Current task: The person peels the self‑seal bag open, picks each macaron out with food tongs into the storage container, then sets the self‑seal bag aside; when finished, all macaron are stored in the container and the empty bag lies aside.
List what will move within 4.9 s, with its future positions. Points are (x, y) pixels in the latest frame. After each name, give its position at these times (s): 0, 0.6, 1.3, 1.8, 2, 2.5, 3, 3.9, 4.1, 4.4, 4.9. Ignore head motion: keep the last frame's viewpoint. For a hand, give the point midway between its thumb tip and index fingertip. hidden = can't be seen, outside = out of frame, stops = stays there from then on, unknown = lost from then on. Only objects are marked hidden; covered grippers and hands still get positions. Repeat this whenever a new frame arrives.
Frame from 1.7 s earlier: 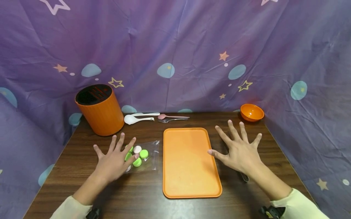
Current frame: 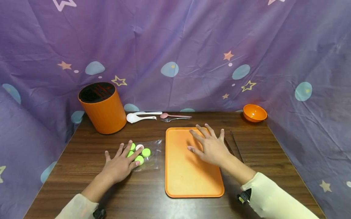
right hand: (193, 138) (170, 140) (162, 144) (163, 144) (163, 144) (164, 144) (164, 142) stops

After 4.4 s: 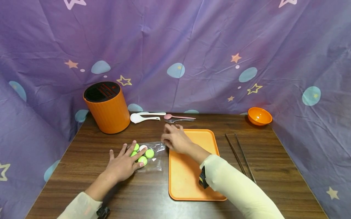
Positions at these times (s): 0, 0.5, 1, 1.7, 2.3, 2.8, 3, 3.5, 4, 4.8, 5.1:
right hand: (169, 141) (169, 142) (169, 142) (172, 142) (171, 141) (168, 144) (168, 143) (168, 144) (172, 145) (168, 151) (171, 152)

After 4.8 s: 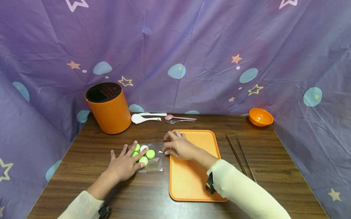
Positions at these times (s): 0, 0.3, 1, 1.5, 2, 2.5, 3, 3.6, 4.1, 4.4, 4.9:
right hand: (169, 151) (171, 153) (171, 158) (169, 161) (167, 163) (169, 165) (175, 169) (189, 170) (214, 165) (229, 162) (247, 161)

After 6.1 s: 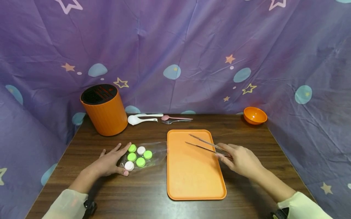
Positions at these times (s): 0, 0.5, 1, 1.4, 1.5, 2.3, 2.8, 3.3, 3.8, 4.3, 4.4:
metal food tongs: (210, 147) (190, 150) (173, 152) (170, 152) (169, 152) (182, 148) (198, 141) (196, 138) (196, 138) (193, 139) (193, 140)
green macaron: (148, 155) (148, 155) (148, 155) (148, 155) (148, 155) (159, 149) (176, 138) stops
right hand: (221, 150) (198, 150) (182, 152) (180, 153) (179, 153) (191, 149) (205, 143) (204, 141) (204, 140) (201, 140) (200, 141)

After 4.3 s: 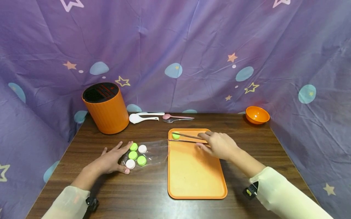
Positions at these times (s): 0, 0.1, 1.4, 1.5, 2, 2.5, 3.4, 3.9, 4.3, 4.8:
metal food tongs: (194, 139) (193, 140) (164, 156) (164, 156) (165, 155) (175, 150) (199, 142) (205, 139) stops
green macaron: (141, 161) (141, 161) (141, 161) (141, 160) (142, 159) (152, 152) (177, 140) (183, 135) stops
right hand: (202, 140) (201, 140) (175, 155) (174, 155) (175, 154) (184, 150) (208, 142) (213, 138) stops

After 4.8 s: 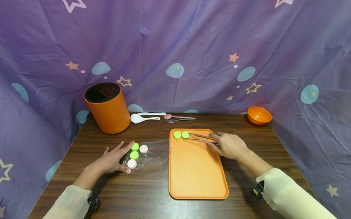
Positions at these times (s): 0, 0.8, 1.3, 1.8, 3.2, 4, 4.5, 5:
metal food tongs: (206, 139) (207, 140) (206, 140) (206, 141) (198, 141) (175, 149) (166, 148) (167, 148)
right hand: (214, 139) (213, 142) (213, 142) (213, 143) (205, 142) (184, 149) (175, 149) (176, 149)

